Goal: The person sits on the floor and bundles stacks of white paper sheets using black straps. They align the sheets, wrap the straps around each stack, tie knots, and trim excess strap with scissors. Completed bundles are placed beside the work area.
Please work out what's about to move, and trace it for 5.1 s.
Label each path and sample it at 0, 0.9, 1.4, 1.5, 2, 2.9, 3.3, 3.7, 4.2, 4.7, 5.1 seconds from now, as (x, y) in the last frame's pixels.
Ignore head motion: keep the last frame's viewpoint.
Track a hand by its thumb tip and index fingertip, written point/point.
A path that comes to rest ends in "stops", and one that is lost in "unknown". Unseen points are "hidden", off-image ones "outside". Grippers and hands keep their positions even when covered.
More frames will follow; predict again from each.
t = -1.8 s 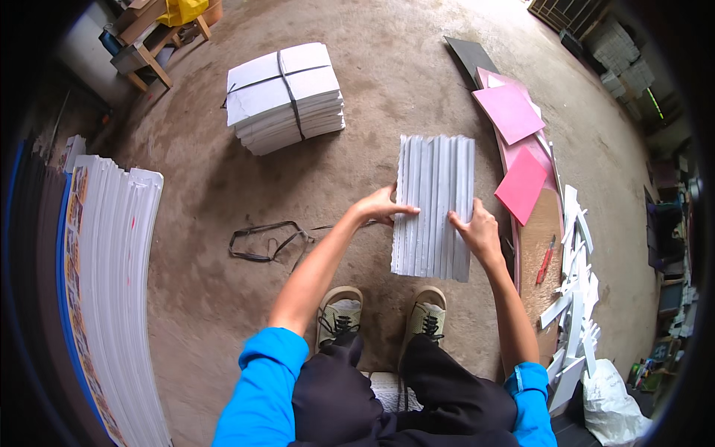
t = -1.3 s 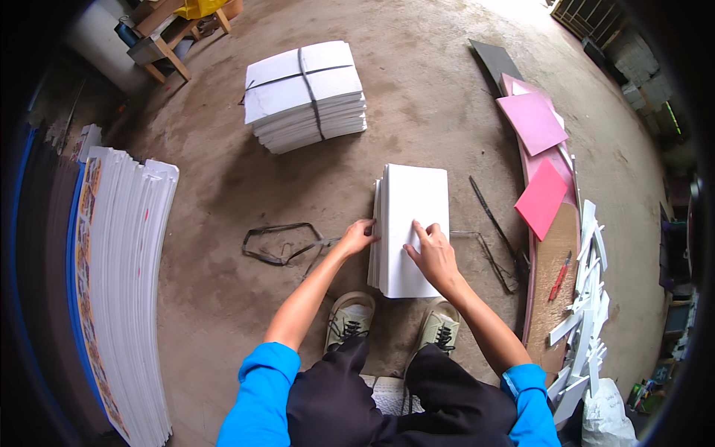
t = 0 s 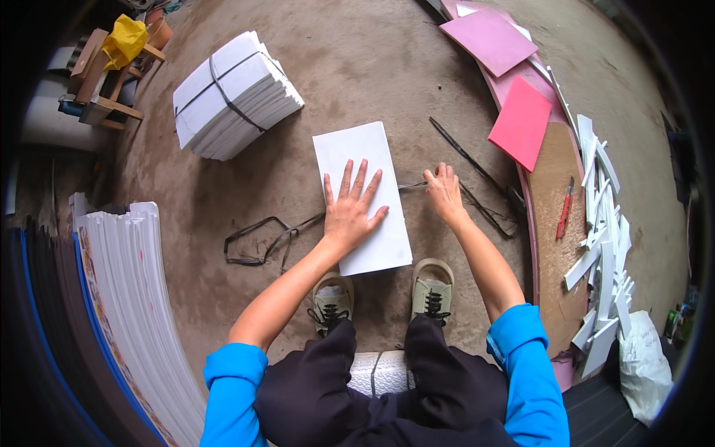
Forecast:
long black strap: (295, 229) (295, 228) (322, 219) (329, 219) (320, 200) (363, 190) (389, 173) (406, 178) (375, 184) (384, 180) (382, 179)
right hand: (432, 187)/(429, 175) (386, 177)/(401, 181) (370, 189)/(384, 188) (371, 187)/(385, 186) (373, 184)/(379, 183) (358, 209)/(362, 205) (422, 173)/(436, 179) (529, 121)/(541, 123) (386, 191)/(379, 186) (389, 184)/(387, 181) (383, 183)/(385, 184)

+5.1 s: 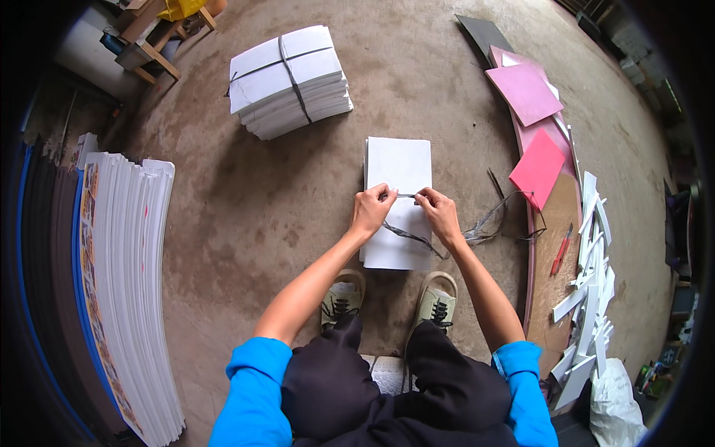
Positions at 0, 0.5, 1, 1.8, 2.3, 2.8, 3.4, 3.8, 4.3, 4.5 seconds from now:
narrow stack of white sheets with a patterned face: (398, 205) (410, 185) (409, 183) (408, 186) (408, 186) (406, 194) (403, 185) (410, 160) (404, 146) (408, 148)
long black strap: (406, 196) (422, 185) (418, 173) (416, 182) (414, 181) (414, 193) (407, 179) (419, 163) (415, 155) (420, 157)
left hand: (396, 189)/(386, 198) (426, 168)/(413, 166) (387, 162)/(369, 172) (331, 176)/(325, 192) (324, 182)/(316, 198) (341, 199)/(346, 196) (341, 200)/(345, 194) (334, 151)/(340, 162) (349, 175)/(344, 182) (349, 164)/(345, 174)
right hand: (419, 196)/(419, 198) (424, 191)/(422, 199) (439, 177)/(446, 179) (476, 185)/(481, 187) (477, 185)/(483, 188) (471, 196)/(462, 197) (464, 195)/(455, 196) (476, 162)/(472, 166) (456, 185)/(464, 182) (461, 182)/(466, 186)

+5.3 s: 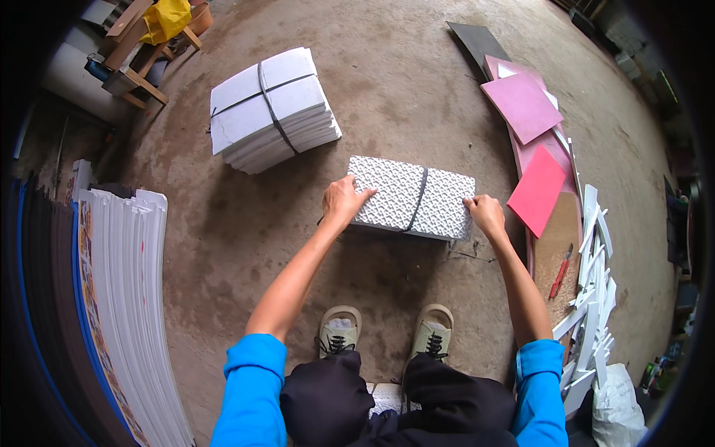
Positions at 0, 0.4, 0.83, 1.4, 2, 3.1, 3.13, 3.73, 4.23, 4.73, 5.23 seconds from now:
left hand: (376, 190)/(354, 188) (374, 172)/(365, 180) (405, 191)/(397, 196) (418, 205)/(409, 202) (421, 203)/(412, 199) (396, 185)/(408, 194) (398, 186)/(409, 194) (406, 181)/(410, 191) (396, 183)/(395, 181) (401, 182)/(391, 179) (414, 197)/(407, 190)
right hand: (464, 199)/(473, 208) (481, 190)/(488, 196) (422, 197)/(429, 202) (429, 205)/(430, 200) (426, 191)/(432, 191) (422, 203)/(427, 198) (421, 204)/(428, 199) (454, 218)/(457, 209) (473, 214)/(484, 210) (432, 177)/(435, 178) (429, 160)/(429, 170)

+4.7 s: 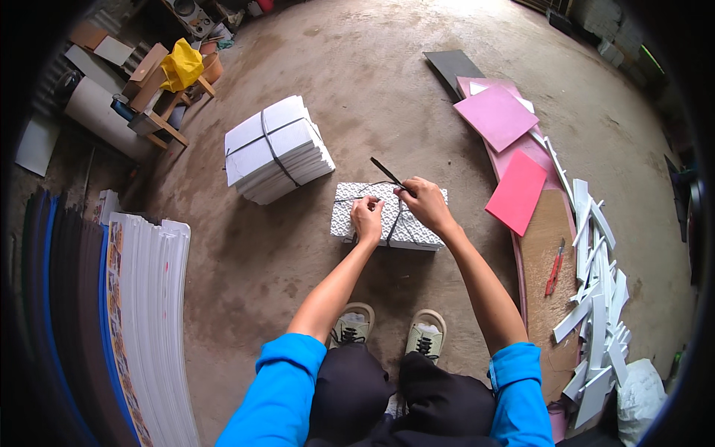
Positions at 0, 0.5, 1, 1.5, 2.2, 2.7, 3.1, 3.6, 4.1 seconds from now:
left hand: (383, 202)/(375, 200) (394, 213)/(388, 208) (397, 217)/(395, 212) (388, 217)/(371, 207) (402, 221)/(397, 215) (399, 194)/(386, 195) (375, 193)/(361, 189) (395, 196)/(392, 192) (404, 187)/(397, 187)
right hand: (397, 191)/(403, 192) (395, 177)/(399, 187) (412, 170)/(412, 182) (412, 221)/(419, 205) (410, 207)/(410, 208) (422, 198)/(423, 205) (416, 197)/(419, 203) (411, 184)/(407, 191) (419, 183)/(409, 189)

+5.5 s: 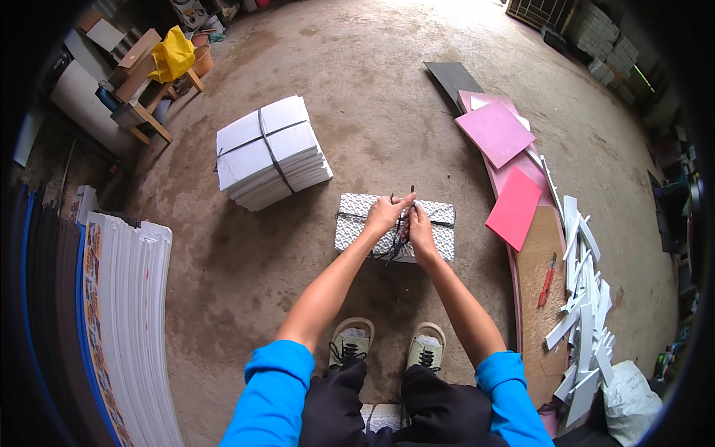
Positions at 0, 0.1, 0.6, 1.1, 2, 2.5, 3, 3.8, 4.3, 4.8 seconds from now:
long black strap: (401, 228) (399, 228) (403, 222) (405, 215) (395, 230) (390, 234) (390, 233) (392, 246) (393, 236) (400, 233)
left hand: (410, 201)/(405, 207) (409, 201)/(404, 205) (411, 206)/(400, 197) (409, 222)/(397, 212) (355, 180)/(356, 178) (363, 171)/(351, 176) (377, 175)/(379, 175) (393, 174)/(384, 176) (379, 235)/(367, 233) (401, 241)/(397, 241)
right hand: (411, 208)/(404, 212) (404, 208)/(399, 210) (411, 188)/(403, 190) (459, 166)/(455, 161) (424, 240)/(422, 254) (412, 263)/(419, 262) (396, 249)/(403, 259) (396, 276)/(404, 284) (407, 268)/(408, 263) (385, 209)/(382, 205)

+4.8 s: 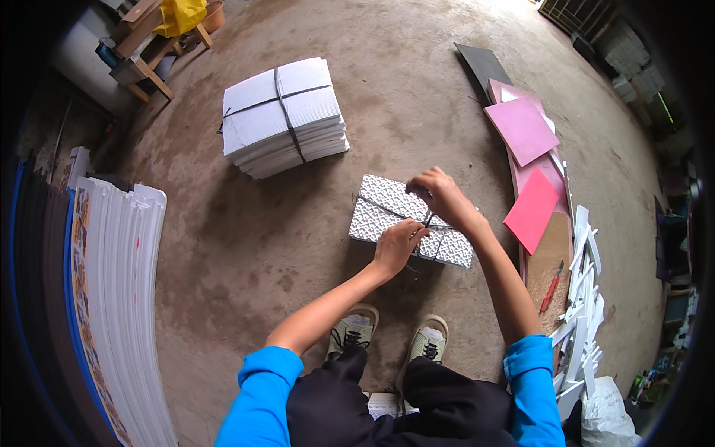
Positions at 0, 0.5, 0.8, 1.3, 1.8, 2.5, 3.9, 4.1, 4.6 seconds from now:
left hand: (425, 231)/(420, 229) (410, 212)/(416, 222) (413, 221)/(409, 225) (415, 222)/(417, 221) (415, 218)/(413, 219) (423, 224)/(418, 222) (406, 185)/(401, 187) (408, 181)/(402, 181) (415, 187)/(396, 184)
right hand: (415, 194)/(412, 189) (429, 217)/(427, 206) (424, 221)/(423, 218) (422, 215)/(424, 209) (424, 223)/(430, 217) (427, 234)/(433, 239) (419, 236)/(426, 245) (418, 244)/(426, 251) (430, 252)/(430, 246)

